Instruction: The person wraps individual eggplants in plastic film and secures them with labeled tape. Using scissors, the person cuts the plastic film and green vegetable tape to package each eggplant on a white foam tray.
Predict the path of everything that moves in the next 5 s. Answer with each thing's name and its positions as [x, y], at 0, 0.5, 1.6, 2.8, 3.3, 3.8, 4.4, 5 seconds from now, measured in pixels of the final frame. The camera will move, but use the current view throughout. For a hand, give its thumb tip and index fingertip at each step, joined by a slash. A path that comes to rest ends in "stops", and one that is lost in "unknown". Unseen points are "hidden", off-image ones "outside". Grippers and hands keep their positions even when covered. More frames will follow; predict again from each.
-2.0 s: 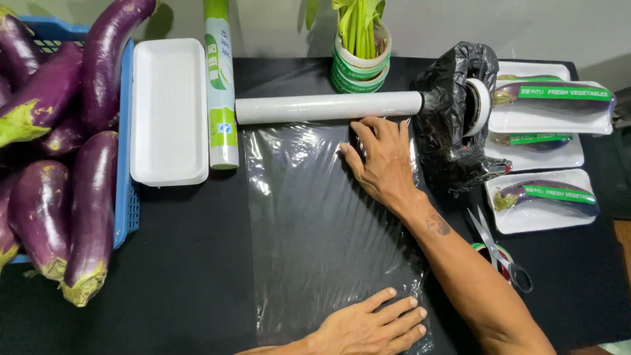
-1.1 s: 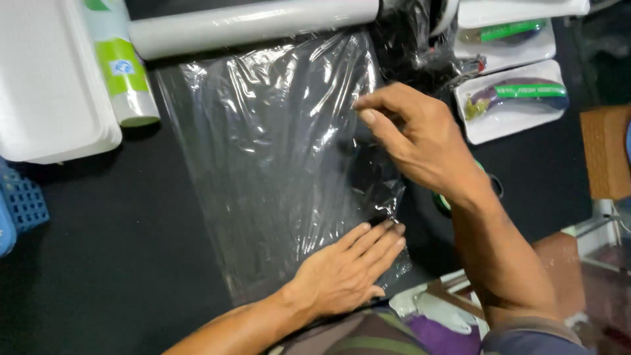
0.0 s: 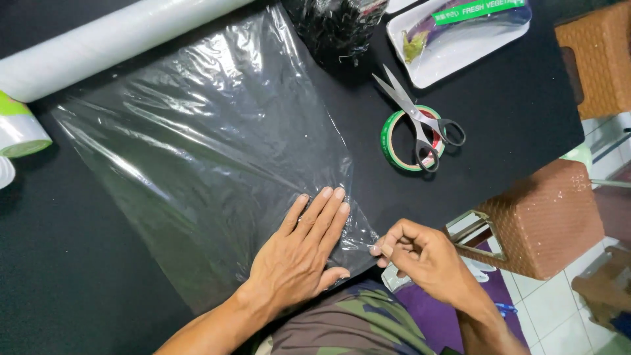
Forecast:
left hand: [350, 274]/[348, 206] [351, 263]/[346, 206] stops
right hand: [381, 244]/[378, 253] [348, 160]/[359, 164] [357, 174]/[355, 166] [360, 178]/[366, 191] [355, 184]/[351, 187] [356, 184]/[349, 180] [363, 181]/[361, 168] [363, 202]/[368, 213]

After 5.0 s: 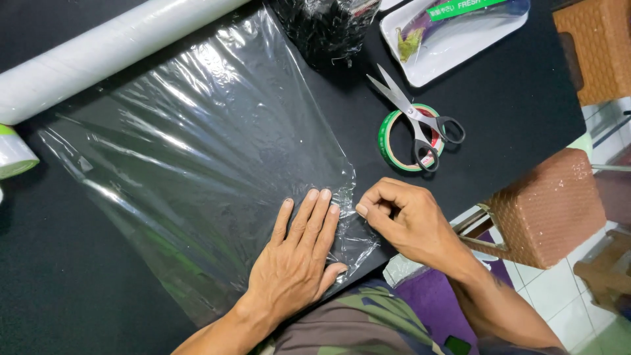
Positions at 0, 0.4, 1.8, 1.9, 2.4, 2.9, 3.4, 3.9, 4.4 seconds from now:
left hand: [348, 266]/[337, 207] [350, 264]/[337, 204] [315, 144]/[327, 149] [323, 145]/[326, 148] [343, 153]/[330, 160] [345, 144]/[329, 152] [344, 140]/[332, 148] stops
right hand: [360, 207]/[365, 219] [381, 193]/[375, 207] [361, 233]/[365, 234] [361, 232]/[366, 234] [353, 242]/[361, 244] [384, 232]/[386, 237] [387, 232]/[380, 238] [376, 239]/[371, 244] [383, 240]/[383, 252]

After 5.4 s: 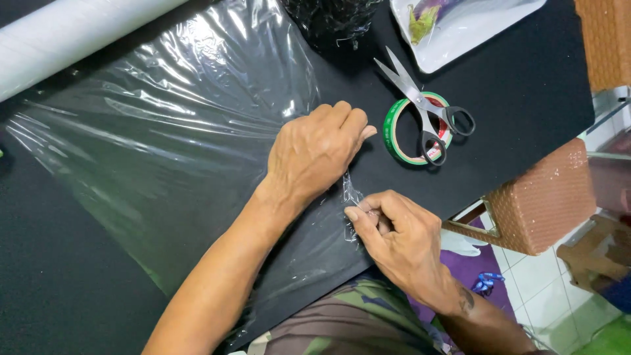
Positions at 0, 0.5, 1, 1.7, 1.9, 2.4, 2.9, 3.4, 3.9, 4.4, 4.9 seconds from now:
clear plastic film sheet: [207, 160] [210, 160] [222, 160] [223, 160] [224, 158] [221, 162] [244, 164] [240, 178] [240, 175] [242, 176] [226, 217]
left hand: [373, 126]/[344, 137] [370, 123]/[340, 135] [337, 104]/[360, 87] [312, 85]/[308, 42] [318, 87]/[306, 42] [317, 86]/[306, 43] [189, 349]/[180, 342] [238, 344]/[240, 353] [237, 349]/[215, 341] [244, 346]/[219, 336] [278, 307]/[275, 280]
right hand: [352, 209]/[362, 216] [385, 219]/[386, 237] [382, 221]/[373, 226] [390, 215]/[383, 225] [384, 246]/[376, 236] [383, 249]/[392, 264] [396, 242]/[401, 252] [394, 242]/[398, 253] [395, 244]/[405, 256] [397, 246]/[413, 258] [325, 228]/[326, 223]

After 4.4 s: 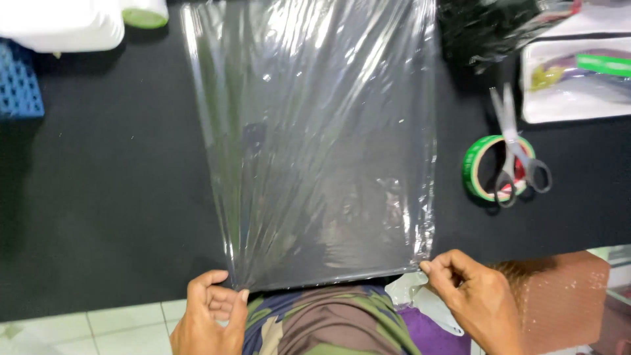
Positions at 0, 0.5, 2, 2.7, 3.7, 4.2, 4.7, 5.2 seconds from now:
clear plastic film sheet: [320, 138] [324, 150] [314, 132] [308, 135] [319, 123] [322, 120] [315, 121] [315, 131]
left hand: [245, 295]/[225, 276] [316, 260]/[322, 234] [361, 260]/[358, 221] [304, 216]/[269, 167] [305, 6]/outside [281, 22]/outside [264, 138]/[214, 76] [259, 232]/[222, 175]
right hand: [426, 266]/[435, 284] [408, 196]/[407, 195] outside [271, 21]/outside [321, 10]/outside [330, 22]/outside [362, 124]/[405, 61] [379, 220]/[407, 166]

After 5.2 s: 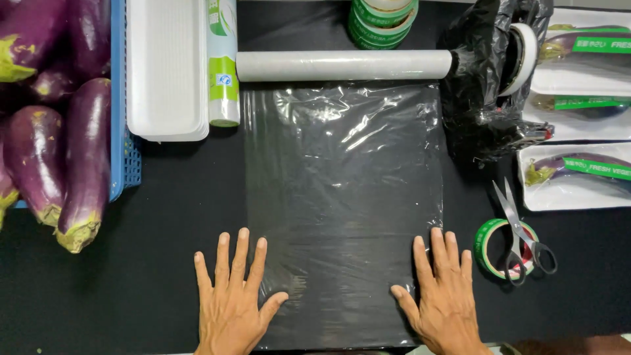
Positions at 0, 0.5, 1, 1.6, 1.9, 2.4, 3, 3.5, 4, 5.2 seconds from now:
white foam tray: [167, 59] [167, 59] [162, 56] [128, 88] [176, 255] [180, 240] [180, 240] [180, 240] [180, 238] [191, 223]
purple eggplant with green stem: [30, 35] [30, 35] [30, 35] [28, 29] [28, 25] [26, 20] [147, 148] [206, 208] stops
left hand: [287, 292]/[263, 240] [260, 337]/[249, 285] [204, 123]/[167, 108] [113, 162]/[165, 199] [166, 343]/outside [12, 94]/outside [96, 240]/[84, 177] [183, 250]/[171, 235] [191, 253]/[142, 225] [226, 255]/[154, 217]
right hand: [394, 287]/[418, 240] [444, 301]/[463, 277] [387, 274]/[372, 257] [472, 209]/[468, 191] [452, 184]/[450, 169] [378, 234]/[368, 217] [346, 235]/[338, 178] [194, 201]/[212, 166] [219, 191]/[217, 163] outside

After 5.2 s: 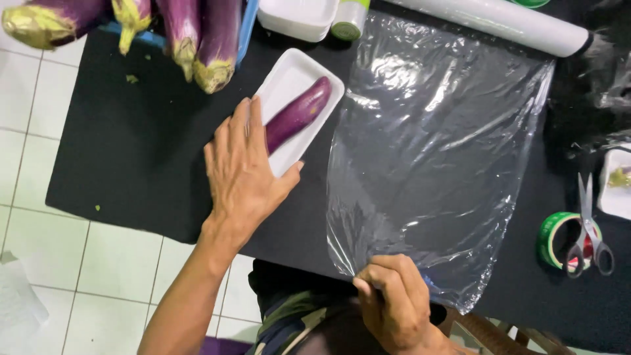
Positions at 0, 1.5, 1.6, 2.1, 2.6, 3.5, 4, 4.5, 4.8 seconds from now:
clear plastic film sheet: [434, 158] [458, 160] [437, 159] [409, 151] [416, 156] [429, 151] [418, 164] [422, 157] [429, 149]
white foam tray: [288, 116] [445, 186] stops
purple eggplant with green stem: [293, 116] [450, 194] stops
left hand: [299, 165]/[255, 99] [350, 177]/[352, 171] [351, 202]/[352, 198] [328, 234]/[325, 230] [316, 243]/[316, 244] [369, 226]/[366, 231] [325, 242]/[325, 245] [343, 245]/[341, 248] [370, 227]/[371, 228]
right hand: [361, 280]/[364, 279] [363, 281]/[362, 285] [356, 278]/[352, 285] [504, 277]/[494, 270] [521, 278]/[509, 277] [497, 280]/[490, 280] [499, 294]/[494, 289] [498, 281]/[495, 281] [509, 253]/[506, 255]

